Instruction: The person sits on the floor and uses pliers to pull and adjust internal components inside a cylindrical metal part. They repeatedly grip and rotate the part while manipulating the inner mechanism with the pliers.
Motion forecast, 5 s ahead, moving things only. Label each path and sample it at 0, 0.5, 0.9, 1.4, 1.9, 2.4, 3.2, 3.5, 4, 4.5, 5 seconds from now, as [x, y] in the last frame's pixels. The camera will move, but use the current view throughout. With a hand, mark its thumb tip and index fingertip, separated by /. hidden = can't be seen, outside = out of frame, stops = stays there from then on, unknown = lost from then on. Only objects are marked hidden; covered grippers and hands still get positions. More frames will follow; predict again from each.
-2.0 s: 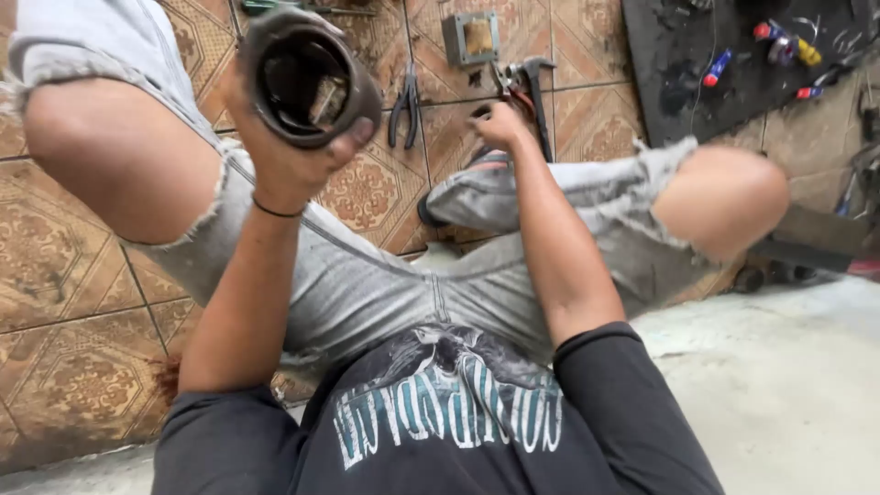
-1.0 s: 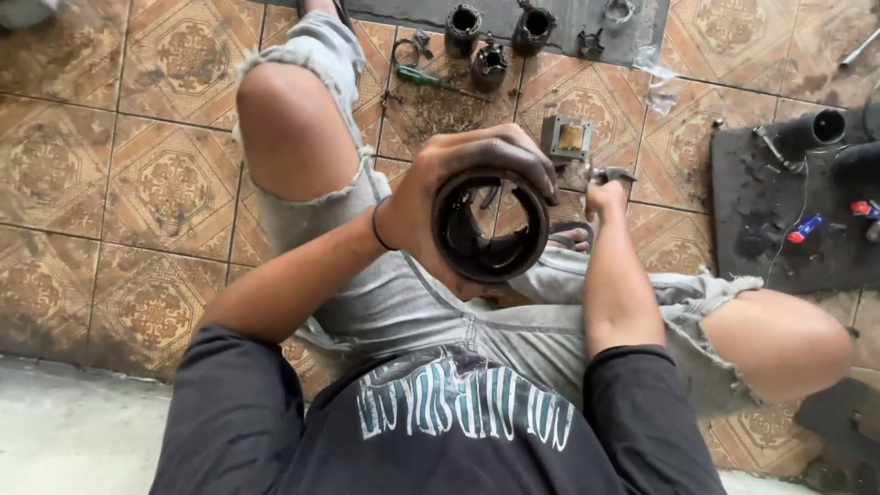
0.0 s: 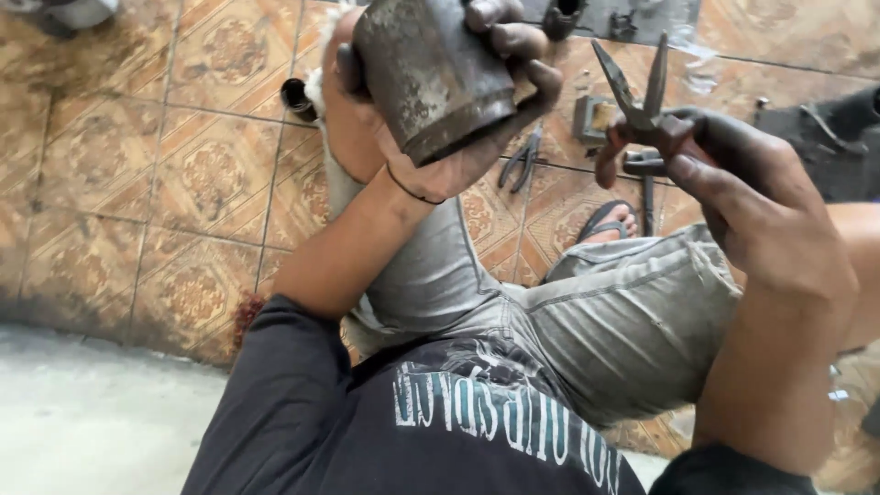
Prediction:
cylindrical metal motor housing: [433, 76] [400, 77] [401, 88] [416, 61] [471, 105] [472, 167] [502, 149] [511, 138] [505, 140] [502, 144] [494, 161]
red-handled needle-nose pliers: [646, 131] [622, 138] [617, 142] [590, 154] [555, 184] [562, 211] [650, 228] [578, 215] [555, 217] [548, 217] [575, 212]
left hand: [335, 34]/[461, 18] [316, 65]/[428, 10] [316, 72]/[432, 34] [335, 27]/[440, 9] [427, 138]/[489, 36] [490, 240]/[520, 120] [549, 213]/[520, 78] [561, 211]/[508, 70] [547, 212]/[502, 76] [539, 212]/[496, 76] [543, 230]/[499, 96]
right hand: [675, 157]/[669, 162] [654, 176]/[640, 166] [640, 175]/[619, 163] [610, 195]/[580, 160] [548, 209]/[544, 182] [550, 216]/[555, 189] [647, 275]/[648, 225] [585, 254]/[608, 207] [566, 259]/[586, 217] [551, 251]/[590, 222] [586, 239]/[623, 224]

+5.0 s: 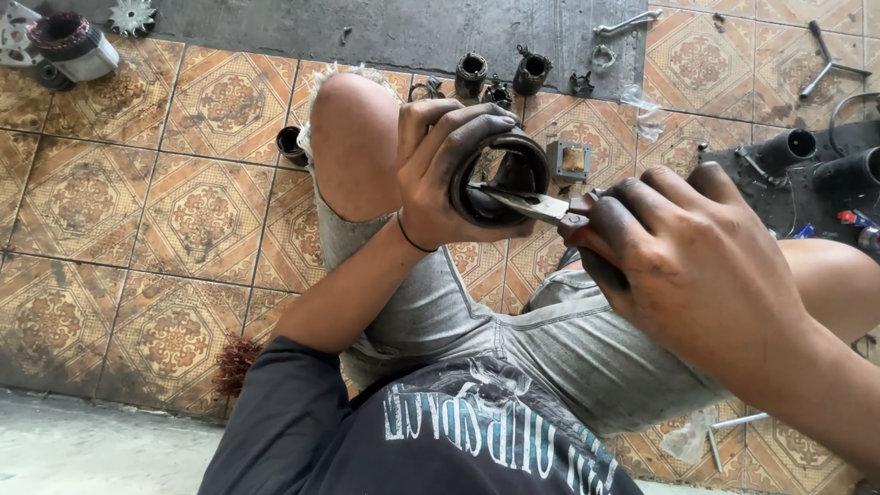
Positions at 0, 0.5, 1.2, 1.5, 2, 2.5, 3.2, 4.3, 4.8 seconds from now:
cylindrical metal motor housing: [499, 176] [492, 192] [472, 196] [495, 185] [515, 201] [510, 193] [489, 142] [449, 106] [453, 110]
red-handled needle-nose pliers: [567, 219] [552, 233] [628, 236] [572, 223] [550, 225] [556, 232] [557, 225] [510, 215] [508, 204]
left hand: [543, 232]/[501, 125] [532, 253]/[497, 150] [500, 267]/[486, 143] [523, 238]/[514, 132] [538, 257]/[536, 148] [535, 245]/[532, 146] [469, 142]/[494, 102] [400, 95]/[432, 74] [411, 102]/[434, 84]
right hand: [576, 243]/[607, 228] [597, 251]/[600, 244] [626, 259]/[624, 239] [556, 235]/[569, 228] [550, 251]/[563, 225] [549, 229]/[567, 235] [536, 223]/[561, 229] [500, 235]/[509, 209] [497, 217]/[514, 215]

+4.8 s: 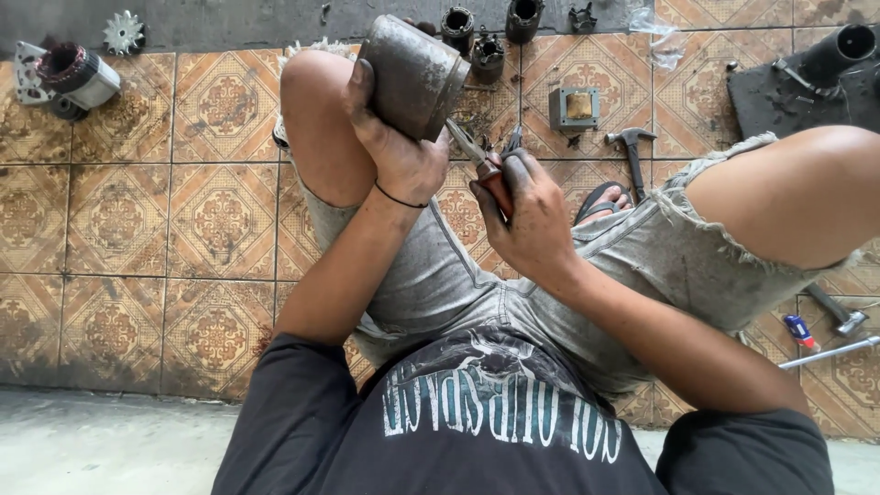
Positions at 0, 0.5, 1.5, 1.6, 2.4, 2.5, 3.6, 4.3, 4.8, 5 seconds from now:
cylindrical metal motor housing: [411, 77] [396, 62] [423, 64] [423, 65] [443, 78] [443, 78] [459, 85] [450, 87] [436, 87] [432, 80]
red-handled needle-nose pliers: [487, 169] [489, 184] [524, 162] [518, 166] [502, 167] [503, 169] [498, 176] [487, 169] [494, 174] [505, 164]
left hand: [360, 77]/[389, 52] [339, 52]/[366, 33] [372, 41]/[407, 26] [370, 39]/[407, 25] [396, 47]/[432, 42] [397, 46]/[433, 42] [415, 44]/[478, 45] [409, 53]/[458, 45] [381, 51]/[449, 40] [380, 46]/[444, 40]
right hand: [476, 185]/[495, 181] [480, 201]/[494, 192] [511, 184]/[519, 179] [506, 188]/[516, 179] [490, 186]/[503, 189] [490, 188]/[502, 193] [488, 206]/[491, 209] [488, 193]/[502, 188] [479, 197]/[504, 199] [490, 186]/[506, 184]

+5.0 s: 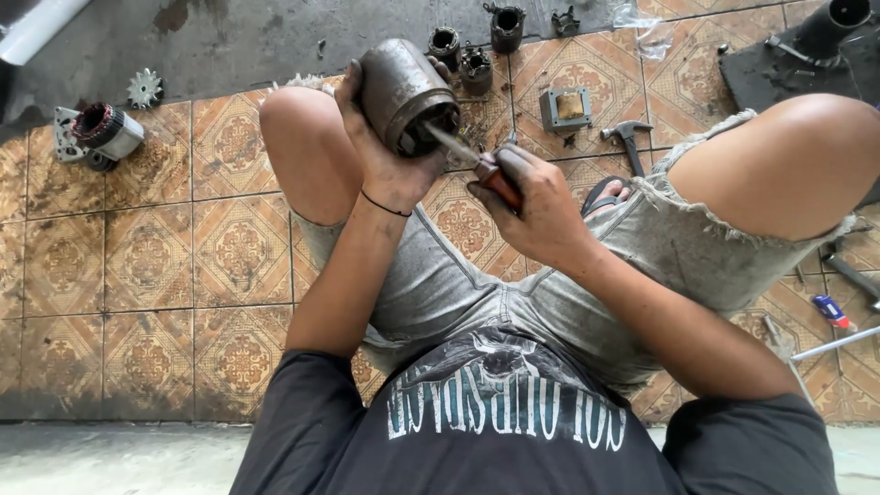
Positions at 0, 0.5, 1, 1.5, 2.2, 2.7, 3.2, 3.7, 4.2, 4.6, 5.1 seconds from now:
cylindrical metal motor housing: [407, 96] [404, 96] [404, 101] [400, 101] [440, 114] [412, 156] [435, 128] [456, 120] [501, 157] [501, 193] [462, 161]
red-handled needle-nose pliers: [484, 166] [485, 155] [481, 150] [477, 153] [472, 173] [534, 180] [562, 162] [498, 142] [539, 188] [538, 221] [589, 275]
left hand: [353, 72]/[416, 59] [350, 67]/[425, 70] [350, 70]/[418, 66] [345, 73]/[409, 62] [398, 88]/[447, 72] [460, 209]/[419, 100] [467, 132]/[442, 81] [475, 115]/[468, 77] [506, 143]/[517, 117] [509, 187]/[528, 160] [484, 144]/[475, 130]
right hand: [471, 188]/[488, 185] [484, 171]/[488, 140] [478, 170]/[484, 137] [474, 170]/[489, 162] [464, 185]/[477, 181] [528, 205]/[517, 186] [572, 201]/[597, 197] [508, 154]/[538, 176] [539, 212]/[568, 200] [529, 237]/[534, 243] [591, 303]/[609, 316]

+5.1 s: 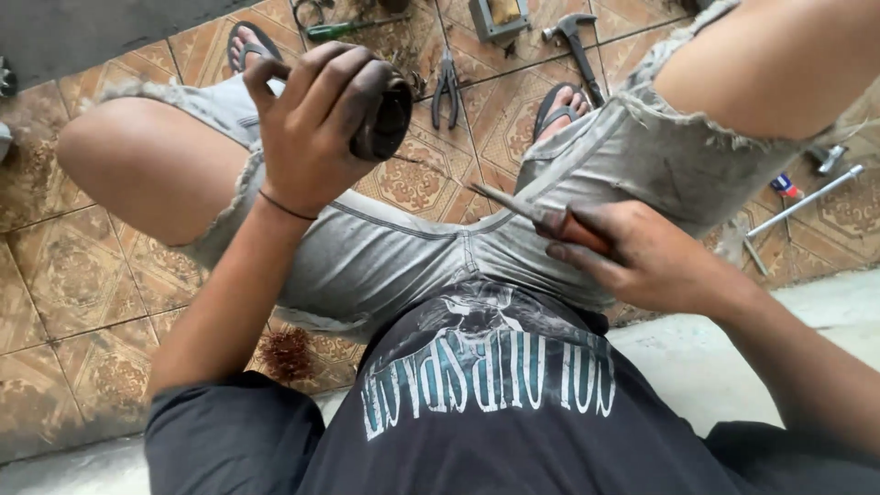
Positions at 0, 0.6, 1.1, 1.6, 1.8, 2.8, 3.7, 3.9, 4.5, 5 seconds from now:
cylindrical metal motor housing: [378, 117] [394, 105] [421, 104] [440, 116] [438, 125] [449, 159] [407, 131] [403, 141] [381, 181] [357, 125]
red-handled needle-nose pliers: [547, 220] [535, 152] [497, 145] [497, 125] [507, 139] [476, 176] [565, 172] [505, 175] [477, 163] [453, 198]
thin dark wire strand: [429, 166] [474, 120] [403, 13] [426, 3] [424, 36] hidden [378, 69] [385, 74] [409, 91] [336, 67]
left hand: [401, 89]/[385, 74] [447, 147]/[397, 50] [459, 145]/[424, 52] [469, 163]/[447, 62] [467, 173]/[445, 72] [481, 181]/[466, 113] [430, 188]/[411, 71] [431, 205]/[413, 83] [400, 254]/[388, 102] [396, 173]/[367, 67]
right hand: [553, 251]/[574, 260] [528, 179]/[537, 152] [493, 165]/[493, 140] [486, 146]/[503, 124] [497, 162]/[510, 141] [475, 199]/[499, 183] [569, 195]/[571, 194] [501, 197]/[489, 167] [482, 203]/[461, 175] [430, 206]/[435, 213]

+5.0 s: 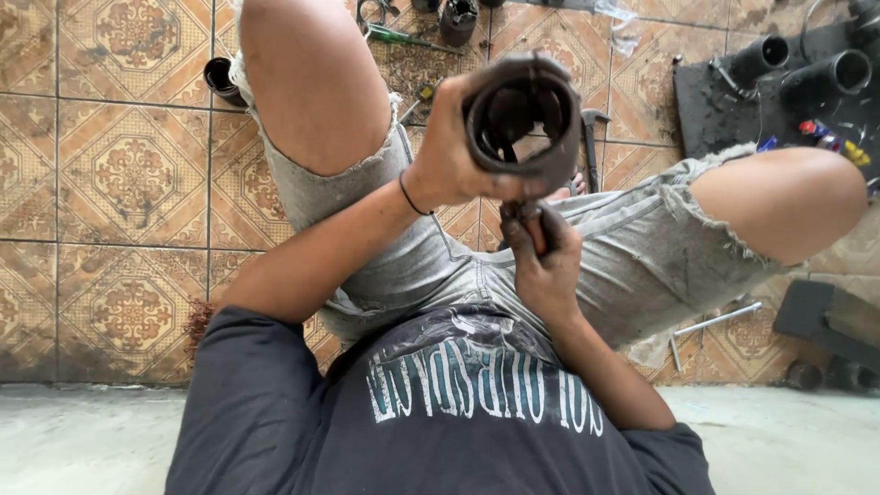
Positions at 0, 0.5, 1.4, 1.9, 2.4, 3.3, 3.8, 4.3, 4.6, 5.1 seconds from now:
cylindrical metal motor housing: [523, 125] [511, 93] [486, 80] [427, 58] [369, 37] [481, 95] [498, 96] [481, 84] [485, 88] [472, 90]
red-handled needle-nose pliers: [531, 220] [514, 201] [508, 167] [491, 174] [498, 243] [527, 201] [525, 204] [530, 182] [522, 186] [518, 192]
thin dark wire strand: [533, 71] hidden hidden hidden [446, 155] [465, 190] [468, 203] [465, 196] [465, 192] hidden
left hand: [543, 179]/[554, 82] [499, 63]/[505, 47] [453, 39]/[485, 27] unknown
right hand: [507, 220]/[506, 228] [506, 215]/[491, 206] [501, 182]/[492, 175] [491, 191]/[470, 196] [497, 265]/[492, 268] [526, 224]/[536, 215] [522, 223]/[543, 221] [526, 204]/[514, 202] [512, 206]/[498, 190] [513, 218]/[499, 199]

